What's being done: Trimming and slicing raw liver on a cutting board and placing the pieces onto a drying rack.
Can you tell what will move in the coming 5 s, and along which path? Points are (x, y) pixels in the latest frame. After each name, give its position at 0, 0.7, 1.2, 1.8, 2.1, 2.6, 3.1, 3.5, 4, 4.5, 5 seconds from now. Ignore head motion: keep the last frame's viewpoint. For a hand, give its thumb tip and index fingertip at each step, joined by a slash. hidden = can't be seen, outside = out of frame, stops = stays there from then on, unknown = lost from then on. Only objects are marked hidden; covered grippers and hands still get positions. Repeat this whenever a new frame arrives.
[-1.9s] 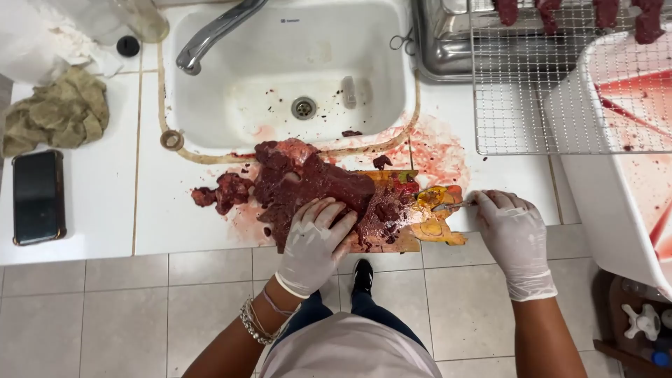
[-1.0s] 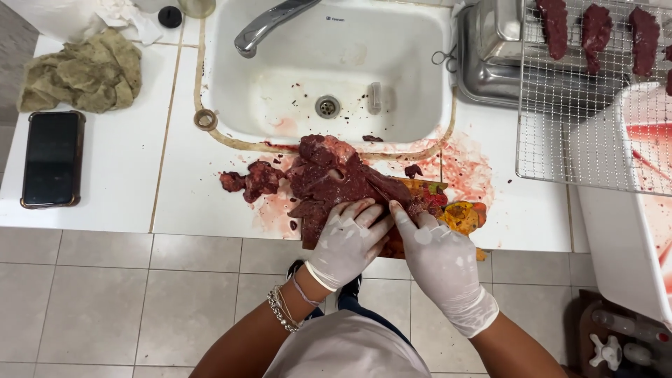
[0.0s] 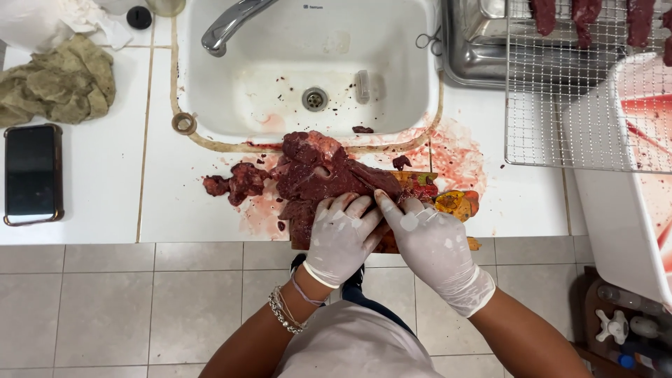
metal scalpel: (373, 188) (432, 211) (379, 193) (413, 204) (445, 216) (390, 197) (397, 195) (436, 219) (388, 188) (394, 189) (434, 217)
left hand: (380, 231)/(383, 212) (379, 214)/(380, 205) (382, 222)/(382, 210) (383, 214)/(380, 202) (379, 211)/(377, 203) (382, 219)/(379, 206) (382, 215)/(378, 204) (386, 218)/(384, 206) (385, 223)/(383, 211) stops
right hand: (406, 210)/(381, 196) (483, 245)/(443, 217) (414, 215)/(391, 202) (445, 227)/(429, 218) (484, 239)/(455, 218) (424, 217)/(403, 208) (432, 218)/(409, 205) (466, 242)/(448, 234) (421, 210)/(400, 198) (424, 210)/(406, 201) (466, 237)/(450, 229)

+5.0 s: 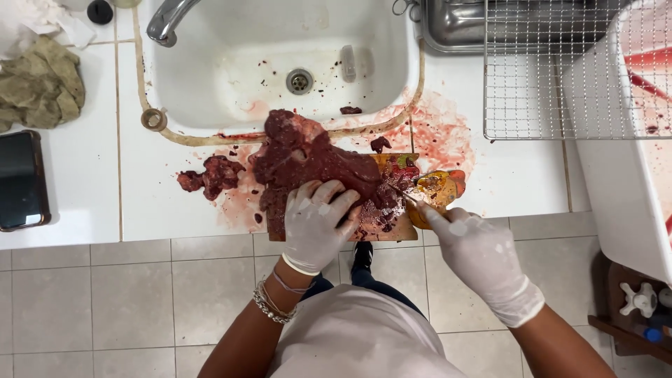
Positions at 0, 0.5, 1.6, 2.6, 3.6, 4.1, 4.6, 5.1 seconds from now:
metal scalpel: (413, 201) (362, 177) (416, 207) (399, 184) (374, 166) (380, 174) (395, 178) (406, 179)
large slab of raw liver: (307, 167) (308, 169) (329, 199) (318, 183) stops
left hand: (358, 209)/(355, 197) (361, 216)/(360, 203) (361, 178)/(355, 164) (364, 163)/(363, 157) (373, 154)/(373, 152) (375, 150)/(375, 148) (374, 153)/(380, 150) (372, 146)/(371, 147)
right hand: (447, 221)/(430, 213) (395, 200)/(371, 187) (448, 226)/(431, 217) (436, 203)/(409, 193) (410, 186)/(382, 175) (421, 196)/(390, 181) (435, 200)/(404, 186) (441, 195)/(416, 185)

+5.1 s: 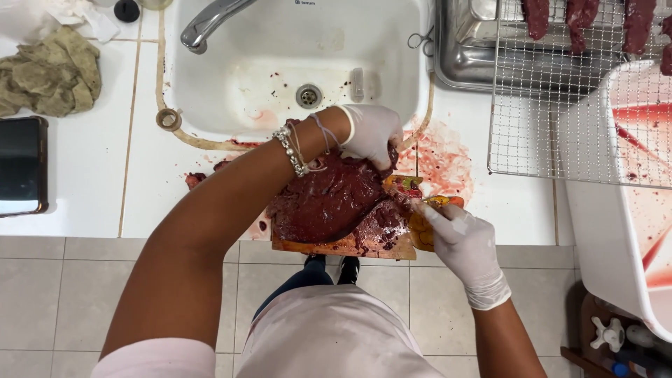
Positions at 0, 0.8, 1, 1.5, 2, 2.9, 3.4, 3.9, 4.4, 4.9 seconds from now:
metal scalpel: (410, 201) (390, 190) (405, 203) (407, 200) (400, 192) (399, 188) (354, 214) (358, 215) (356, 206) (355, 171)
large slab of raw liver: (326, 193) (326, 194) (325, 194) (327, 196) (327, 197) (322, 197) (319, 198) (323, 200) (309, 219) (306, 209)
left hand: (382, 166)/(381, 167) (387, 167)/(386, 165) (387, 169)/(387, 165) (390, 164)/(395, 161) (387, 165)/(392, 162) (382, 151)/(378, 148) (309, 198)/(330, 156) (323, 196)/(320, 182) (319, 179)/(328, 168) (325, 169)/(337, 153)
right hand: (441, 219)/(419, 208) (425, 215)/(400, 200) (437, 227)/(413, 213) (437, 225)/(413, 206) (425, 217)/(405, 198) (432, 212)/(409, 196) (363, 245)/(357, 204) (371, 252)/(363, 217) (398, 229)/(367, 215) (398, 173)/(366, 173)

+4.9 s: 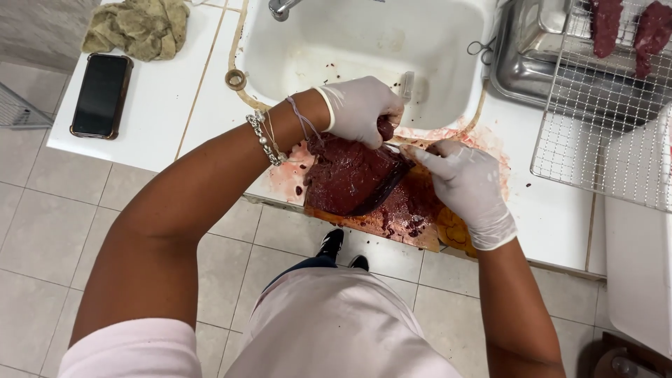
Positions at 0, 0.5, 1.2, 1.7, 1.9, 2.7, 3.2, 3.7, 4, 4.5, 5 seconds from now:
metal scalpel: (400, 150) (403, 154) (418, 148) (392, 188) (372, 190) (351, 166) (348, 160) (388, 178) (454, 209) (590, 225) (591, 206)
thin strip of liver: hidden hidden hidden hidden hidden hidden hidden (334, 118) (441, 99) (596, 90) (585, 77)
left hand: (375, 139)/(388, 128) (368, 136)/(383, 124) (348, 161)/(357, 152) (352, 163)/(344, 161) (354, 162)/(333, 172) (347, 165)/(341, 165) (332, 157)/(315, 160) (337, 127)/(342, 113) (442, 106)/(461, 94) (615, 75)/(627, 59) (599, 20)/outside
right hand: (440, 160)/(411, 153) (440, 164)/(419, 161) (451, 152)/(434, 149) (393, 219)/(404, 183) (368, 234)/(385, 191) (346, 210)/(352, 171) (340, 203)/(351, 167) (375, 222)/(393, 190) (433, 246)/(462, 215) (569, 263)/(610, 233) (574, 246)/(613, 215)

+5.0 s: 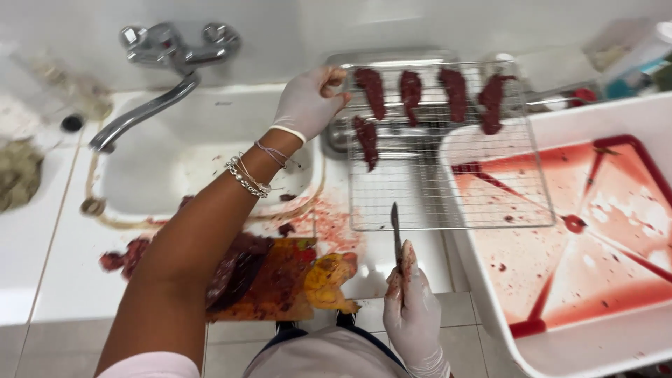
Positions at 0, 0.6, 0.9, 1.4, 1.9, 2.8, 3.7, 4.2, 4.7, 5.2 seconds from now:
metal scalpel: (398, 244) (250, 263) (263, 261) (265, 258) (264, 255) (259, 249) (270, 264) (266, 262) (260, 256) (253, 252)
large slab of raw liver: (231, 268) (231, 268) (225, 246) (224, 252) (221, 250) stops
left hand: (347, 97)/(345, 76) (211, 268)/(219, 264) (241, 266)/(239, 259) (253, 263)/(253, 258) (251, 253)/(246, 249) (252, 255)/(247, 249) (242, 260)/(238, 260) stops
right hand: (399, 283)/(412, 248) (284, 293)/(255, 269) (300, 292)/(265, 266) (303, 280)/(269, 262) (301, 275)/(268, 256) (291, 264)/(265, 252) (300, 285)/(275, 266) (292, 283)/(273, 268) (289, 277)/(263, 259) (281, 269)/(256, 254)

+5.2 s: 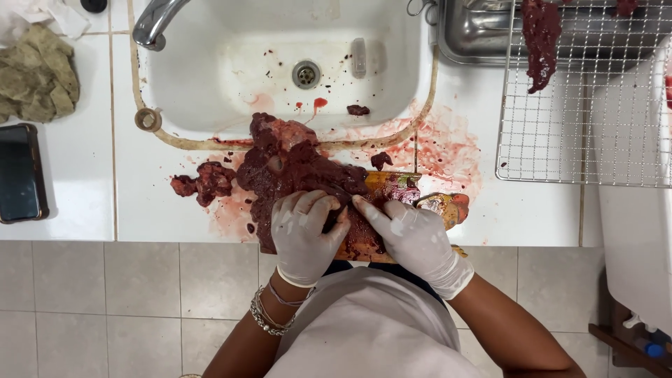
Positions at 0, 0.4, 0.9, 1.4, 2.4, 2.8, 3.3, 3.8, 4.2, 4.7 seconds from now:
metal scalpel: (352, 196) (389, 212) (361, 201) (398, 214) (362, 212) (368, 200) (365, 222) (366, 195) (345, 204) (347, 199)
left hand: (342, 207)/(336, 205) (347, 210)/(337, 210) (356, 212)/(341, 211) (351, 213)/(338, 211) (352, 219)/(337, 205) (342, 218)/(333, 204) (338, 228)/(331, 214) stops
right hand: (386, 219)/(357, 200) (427, 238)/(398, 220) (395, 230)/(370, 208) (434, 246)/(411, 228) (408, 247)/(371, 218) (403, 225)/(374, 205) (411, 262)/(376, 233) (399, 225)/(374, 203) (377, 238)/(349, 217) (377, 230)/(349, 206)

